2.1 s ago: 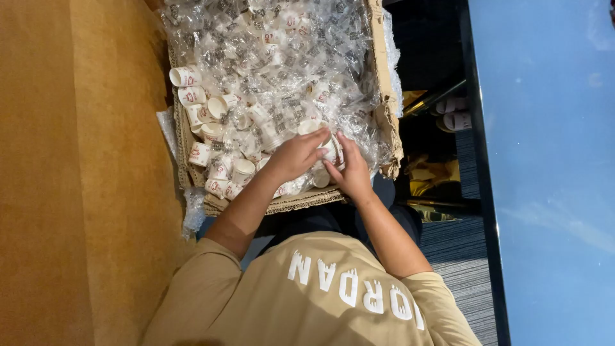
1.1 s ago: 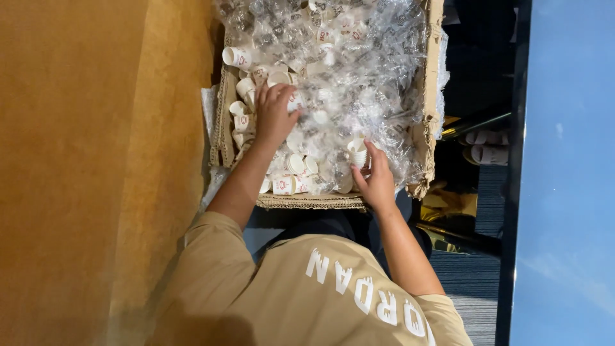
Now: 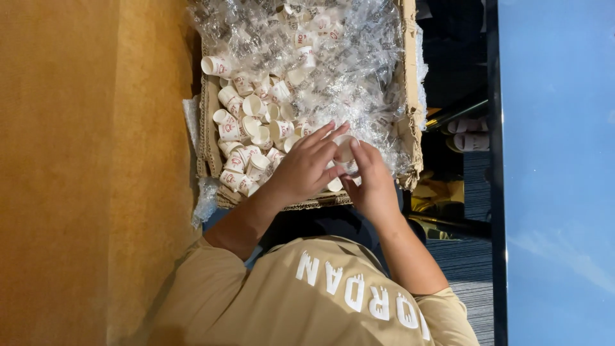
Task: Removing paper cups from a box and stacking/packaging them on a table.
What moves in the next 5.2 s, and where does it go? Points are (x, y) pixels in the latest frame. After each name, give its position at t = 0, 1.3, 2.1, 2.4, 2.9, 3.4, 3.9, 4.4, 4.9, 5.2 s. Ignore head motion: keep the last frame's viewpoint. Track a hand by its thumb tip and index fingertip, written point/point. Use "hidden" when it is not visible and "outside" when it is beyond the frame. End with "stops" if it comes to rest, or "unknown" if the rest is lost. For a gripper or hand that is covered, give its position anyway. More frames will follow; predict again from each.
stack of white paper cups: (348, 160) (339, 152) (362, 144) (387, 138) (388, 148) (359, 154) (345, 164) (346, 162) (339, 177) (338, 175)
few nested paper cups with red print: hidden (223, 89) (303, 136) (342, 153) hidden hidden hidden hidden hidden hidden
white paper cup with red print: hidden hidden hidden hidden hidden (281, 107) (342, 151) hidden hidden hidden
white paper cup with red print: hidden hidden hidden hidden hidden hidden (278, 89) (277, 88) (336, 158) (335, 163)
left hand: (345, 168)/(338, 150) (236, 93)/(234, 91) (301, 147)/(309, 118) (339, 168)/(347, 139) (293, 122)/(292, 105) (287, 119)/(277, 92) (327, 170)/(349, 137) (276, 89)/(272, 73) (334, 162)/(332, 151) (332, 161)/(330, 154)
right hand: (343, 177)/(353, 141) (335, 169)/(345, 135) (347, 160)/(376, 130) (370, 149)/(408, 126) (364, 159)/(402, 128) (342, 170)/(372, 126) (336, 182)/(356, 137) (334, 182)/(355, 138) (330, 194)/(354, 143) (330, 193)/(355, 144)

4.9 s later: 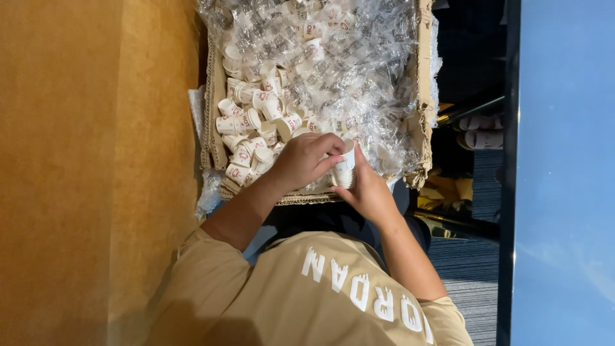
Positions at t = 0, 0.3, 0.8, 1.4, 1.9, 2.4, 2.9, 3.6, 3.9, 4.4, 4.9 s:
stack of white paper cups: (345, 175) (344, 173) (376, 142) (348, 159) (352, 160) (368, 148) (362, 151) (354, 156) (357, 160) stops
white paper cup with red print: (266, 104) (266, 104) (265, 104) (298, 102) (354, 137) hidden hidden hidden hidden hidden hidden
white paper cup with red print: hidden hidden hidden hidden hidden hidden (299, 102) (318, 113) (349, 135) (349, 141) (352, 145)
left hand: (340, 160)/(339, 149) (338, 159)/(337, 151) (283, 111)/(278, 92) (306, 119)/(302, 88) (345, 147)/(359, 107) (292, 110)/(288, 102) (304, 113)/(299, 104) (323, 123)/(317, 120) (349, 148)/(347, 139) (343, 142)/(340, 137) (353, 150)/(348, 143)
right hand: (335, 192)/(361, 141) (335, 191)/(362, 141) (356, 158)/(398, 120) (339, 181)/(357, 130) (337, 177)/(374, 123) (351, 168)/(388, 122) (347, 173)/(379, 127) (344, 181)/(370, 131) (344, 181)/(386, 132) (342, 184)/(378, 137) (342, 184)/(377, 139)

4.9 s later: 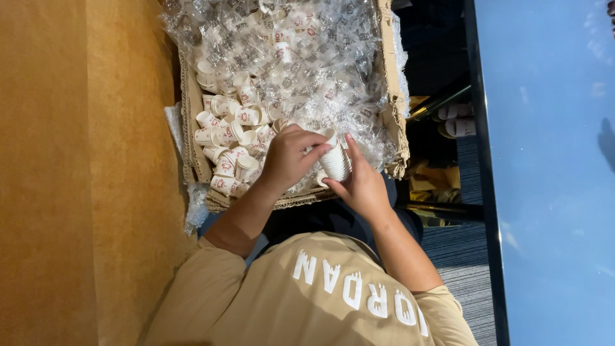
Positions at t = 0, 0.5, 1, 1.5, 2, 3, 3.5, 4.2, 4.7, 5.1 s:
stack of white paper cups: (334, 162) (350, 152) (343, 152) (338, 156) (347, 165) (352, 163) (365, 153) (327, 174) (351, 170) (362, 172)
few nested paper cups with red print: (250, 115) (251, 116) (256, 112) (297, 127) (333, 134) hidden hidden hidden hidden hidden
white paper cup with red print: hidden hidden hidden hidden hidden hidden (267, 133) (314, 140) (356, 149) hidden
left hand: (329, 149)/(324, 143) (260, 114)/(256, 107) (269, 116)/(260, 112) (279, 125)/(278, 122) (324, 136)/(321, 128) (310, 134)/(315, 113) (272, 152)/(271, 129) (312, 149)/(307, 139) (344, 171)/(355, 129) (356, 164)/(376, 134)
right hand: (324, 184)/(352, 135) (336, 175)/(366, 129) (331, 175)/(360, 128) (331, 179)/(348, 132) (339, 188)/(364, 137) (337, 192)/(372, 138) (345, 178)/(391, 132) (319, 203)/(343, 149) (329, 207)/(381, 141) (335, 206)/(395, 147)

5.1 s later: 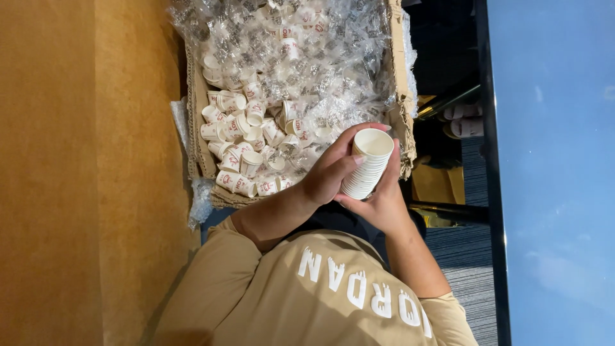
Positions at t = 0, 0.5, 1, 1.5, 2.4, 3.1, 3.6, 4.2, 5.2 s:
left hand: (360, 157)/(380, 128) (361, 166)/(382, 130) (361, 169)/(380, 131) (357, 176)/(380, 133) (359, 177)/(380, 131) (356, 181)/(380, 131) (354, 184)/(381, 130) (355, 187)/(379, 130) (363, 193)/(377, 133)

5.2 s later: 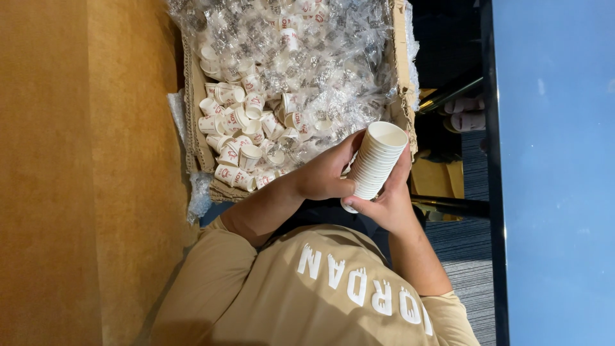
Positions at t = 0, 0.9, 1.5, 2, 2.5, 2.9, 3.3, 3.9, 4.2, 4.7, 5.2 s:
stack of white paper cups: (376, 163) (379, 162) (380, 162) (382, 161) (380, 162) (381, 158) (378, 158) (336, 173) (343, 177) (376, 161) (418, 150)
white paper cup with red print: hidden hidden hidden hidden (249, 79) (247, 83) (254, 97) (330, 146) (343, 150) hidden hidden
left hand: (363, 188)/(378, 128) (355, 193)/(376, 125) (359, 199)/(376, 126) (358, 197)/(378, 125) (359, 188)/(378, 131) (262, 98)/(251, 85) (258, 108)/(254, 88) (325, 154)/(322, 149) (339, 161)/(336, 155) (288, 125)/(294, 105) (266, 120)/(273, 119)
right hand: (346, 203)/(400, 131) (350, 202)/(402, 131) (354, 200)/(400, 129) (381, 201)/(405, 128) (383, 178)/(392, 132) (388, 173)/(391, 134) (384, 171)/(386, 133) (333, 191)/(347, 143) (333, 196)/(367, 139) (370, 168)/(407, 123) (420, 157)/(458, 125)

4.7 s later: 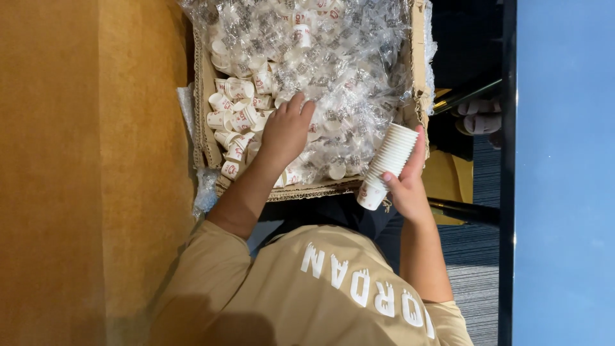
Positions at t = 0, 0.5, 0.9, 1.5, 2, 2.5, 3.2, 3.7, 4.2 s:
stack of white paper cups: (388, 165) (432, 157) (434, 157) (449, 150) (501, 139) (478, 177) (483, 193) (479, 190) (470, 193)
clear plastic sleeve: hidden (379, 187) (381, 187) (383, 185) (398, 187) (420, 182) (462, 201) (462, 206) (462, 208)
left hand: (302, 124)/(308, 104) (280, 117)/(287, 118) (302, 183)/(311, 129) (314, 131)/(321, 124) (405, 192)/(409, 139) (424, 205)/(448, 152) (470, 223)/(492, 170) (477, 205)/(502, 170) (469, 215)/(502, 177)
right hand: (382, 172)/(423, 128) (435, 165)/(476, 133) (439, 164)/(476, 134) (452, 161)/(496, 132) (477, 176)/(583, 141) (436, 189)/(559, 197) (452, 224)/(512, 201) (473, 203)/(500, 194) (472, 205)/(481, 201)

